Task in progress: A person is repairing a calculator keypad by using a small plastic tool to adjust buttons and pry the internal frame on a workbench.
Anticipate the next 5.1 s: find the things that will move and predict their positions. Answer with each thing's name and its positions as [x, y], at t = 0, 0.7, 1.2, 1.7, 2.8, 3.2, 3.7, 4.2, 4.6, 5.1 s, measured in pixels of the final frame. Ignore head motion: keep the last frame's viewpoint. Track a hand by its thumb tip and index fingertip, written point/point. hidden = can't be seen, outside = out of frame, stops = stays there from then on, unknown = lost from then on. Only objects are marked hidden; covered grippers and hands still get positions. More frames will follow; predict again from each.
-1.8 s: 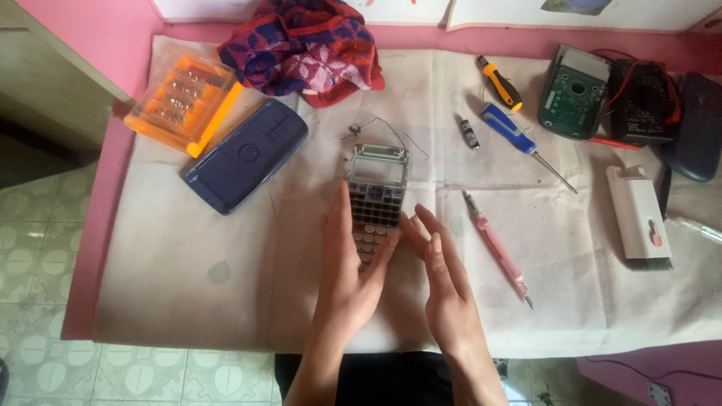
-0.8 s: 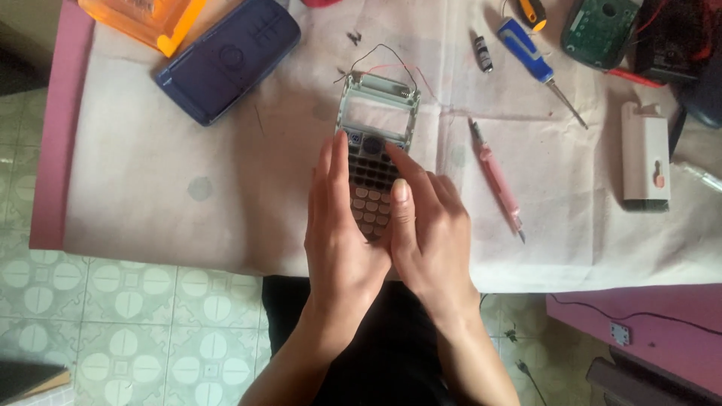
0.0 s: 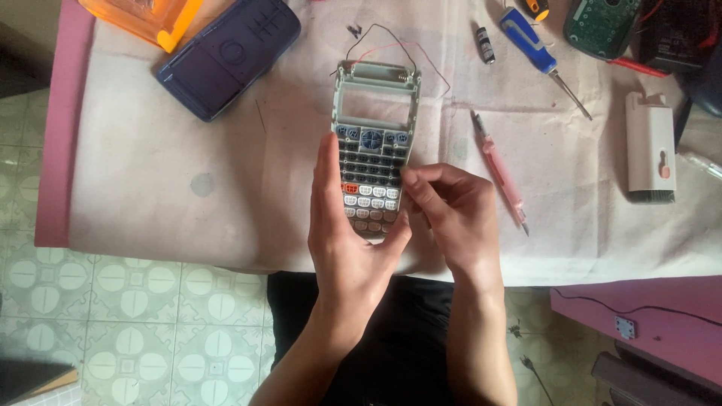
grey calculator front housing with keypad: [371, 152] [368, 155] [364, 163] [363, 166] [370, 161] stops
pink double-ended brush and pry tool: [499, 171] [499, 171] [499, 171] [499, 171] [499, 171] [499, 171] [499, 171] [499, 171] [577, 116] [476, 44]
left hand: [405, 204]/[327, 145] [363, 194]/[326, 146] [372, 196]/[340, 145] [388, 193]/[355, 149] [387, 189]/[340, 140] [320, 187]/[316, 196] [334, 184]/[314, 230] [307, 181]/[320, 165] [327, 166]/[329, 165] [358, 102]/[368, 69]
right hand: [408, 175]/[403, 182] [402, 174]/[398, 171] [399, 175]/[398, 174] [398, 177]/[397, 176] [413, 175]/[413, 165] [419, 179]/[410, 183] [462, 187]/[451, 195] [500, 144]/[530, 120] [588, 110]/[571, 113] [417, 44]/[439, 38]

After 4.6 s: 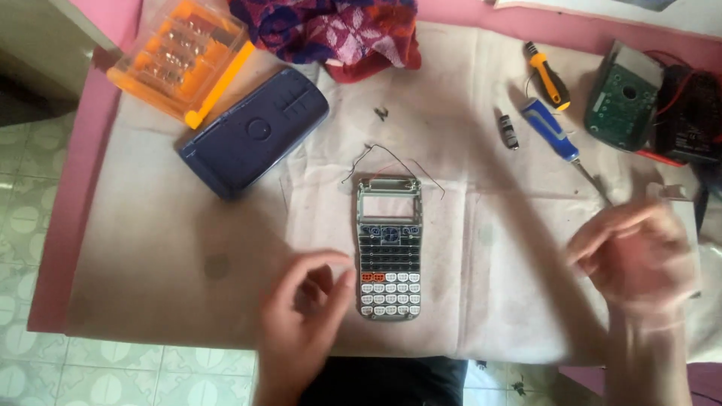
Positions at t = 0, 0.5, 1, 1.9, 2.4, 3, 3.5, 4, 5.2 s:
pink double-ended brush and pry tool: [609, 235] [504, 152] [459, 171] [482, 159] [480, 148] [461, 157] [465, 165] [470, 164] [441, 174]
left hand: [349, 275]/[350, 271] [381, 197]/[392, 165] [377, 200]/[379, 170] [378, 196]/[374, 173] [378, 196]/[373, 174] [375, 196]/[368, 178] [377, 195]/[369, 179] [376, 195]/[368, 181] [362, 220]/[374, 180]
right hand: [623, 236]/[606, 239] [444, 148]/[467, 147] [430, 175]/[438, 164] [444, 146]/[450, 168] [449, 137]/[445, 160] [436, 140]/[431, 167] [433, 144]/[439, 174] [443, 149]/[449, 174] [407, 166]/[422, 190]

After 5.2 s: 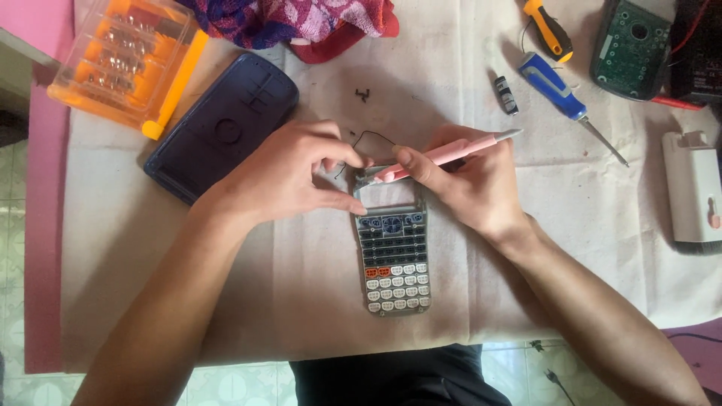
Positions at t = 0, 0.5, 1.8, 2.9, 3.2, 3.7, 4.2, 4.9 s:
pink double-ended brush and pry tool: [440, 156] [498, 160] [474, 175] [494, 253] [497, 258] [514, 245] [459, 241] [435, 238]
left hand: [359, 217]/[367, 171] [363, 199]/[358, 173] [370, 190]/[364, 170] [370, 187]/[363, 169] [371, 189]/[361, 170] [372, 188]/[363, 169] [374, 188]/[367, 171] [350, 178]/[350, 173]
right hand: [401, 153]/[420, 177] [456, 149]/[484, 178] [418, 168]/[435, 178] [470, 240]/[476, 242] [472, 237]/[481, 247] [477, 232]/[489, 240] [426, 226]/[436, 227] [413, 240]/[401, 228]

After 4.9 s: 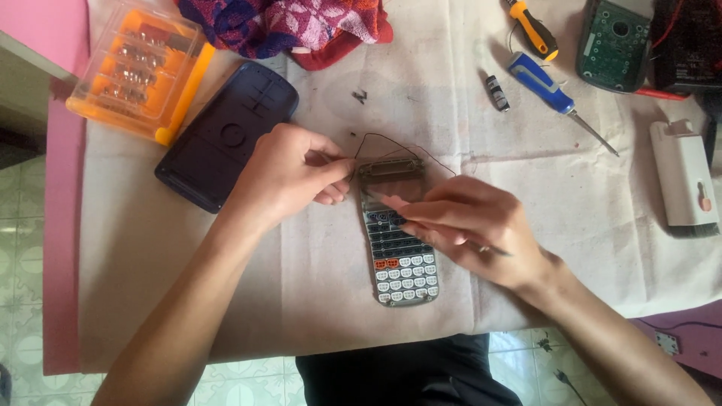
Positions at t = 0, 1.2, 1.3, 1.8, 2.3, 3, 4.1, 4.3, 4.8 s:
pink double-ended brush and pry tool: [434, 223] [438, 218] [432, 217] [447, 206] [447, 211] [453, 211] [545, 192] [539, 197] [496, 222]
left hand: [352, 173]/[351, 170] [352, 179]/[363, 171] [351, 177]/[363, 170] [356, 173]/[364, 169] [360, 175]/[366, 168] [351, 174]/[363, 172] [360, 175]/[367, 170] [363, 172]/[368, 167] [358, 172]/[364, 162]
right hand: [414, 227]/[402, 216] [433, 239]/[414, 212] [426, 238]/[406, 211] [436, 222]/[410, 195] [431, 218]/[423, 221] [439, 225]/[423, 217] [520, 202]/[511, 198] [563, 191]/[516, 200] [441, 241]/[414, 215]

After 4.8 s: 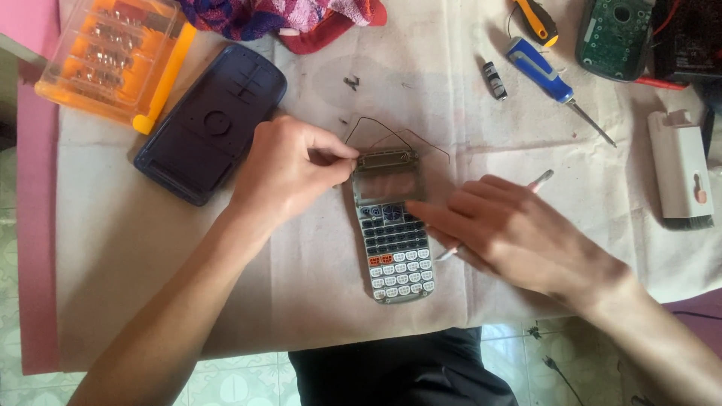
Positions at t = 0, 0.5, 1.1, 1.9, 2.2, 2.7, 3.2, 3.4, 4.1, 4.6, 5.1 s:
grey calculator front housing with keypad: [394, 226] [392, 227] [394, 226] [396, 231] [394, 226] [391, 222] [398, 218] [403, 226] [407, 240] [400, 238] [402, 224]
pink double-ended brush and pry tool: [494, 217] [506, 217] [529, 215] hidden hidden hidden [715, 314] [696, 287] [511, 150] [528, 154] [507, 195]
left hand: [351, 164]/[358, 153] [349, 164]/[356, 156] [354, 162]/[359, 153] [370, 166]/[365, 153] [371, 166]/[367, 159] [363, 163]/[364, 149] [358, 158]/[364, 145] [364, 163]/[369, 150] [370, 169]/[378, 163] [363, 167]/[369, 161] [363, 159]/[361, 150]
right hand: [437, 236]/[410, 210] [435, 238]/[417, 212] [506, 207]/[485, 163] [372, 318]/[439, 257] [388, 314]/[436, 264] [488, 309]/[469, 272] [715, 245]/[714, 281] [703, 214]/[677, 250] [489, 128]/[473, 148] [519, 134]/[475, 148] [471, 169]/[485, 188]

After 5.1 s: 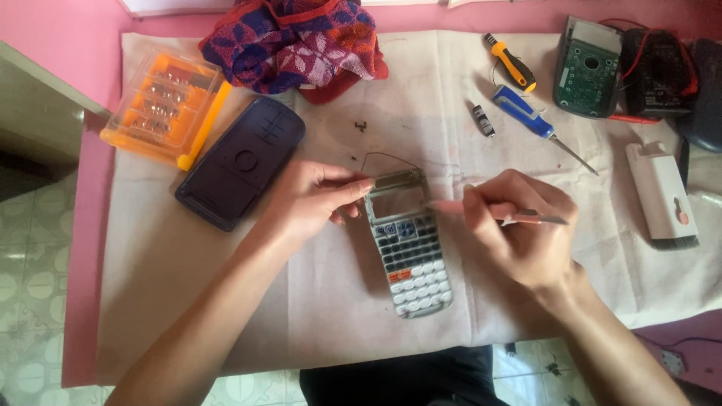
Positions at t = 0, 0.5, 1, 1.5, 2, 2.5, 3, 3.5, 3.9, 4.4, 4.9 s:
pink double-ended brush and pry tool: [494, 212] [512, 214] [443, 244] [481, 187] [554, 162] [524, 154] [503, 164] [462, 190] [413, 231] [419, 229] [424, 256]
left hand: [372, 186]/[370, 180] [372, 185]/[368, 178] [376, 185]/[371, 183] [374, 192]/[371, 183] [374, 194]/[379, 186] [377, 197]/[381, 187] [374, 191]/[377, 187] [363, 168]/[371, 181] [364, 168]/[374, 183] [369, 187]/[378, 179] [379, 195]/[382, 183]
right hand: [462, 191]/[476, 208] [482, 186]/[489, 208] [417, 236]/[417, 236] [452, 174]/[460, 180] [524, 133]/[516, 163] [505, 129]/[507, 157] [484, 157]/[494, 171] [439, 180]/[443, 182] [391, 228]/[406, 224] [408, 228]/[416, 225] [405, 262]/[416, 251]

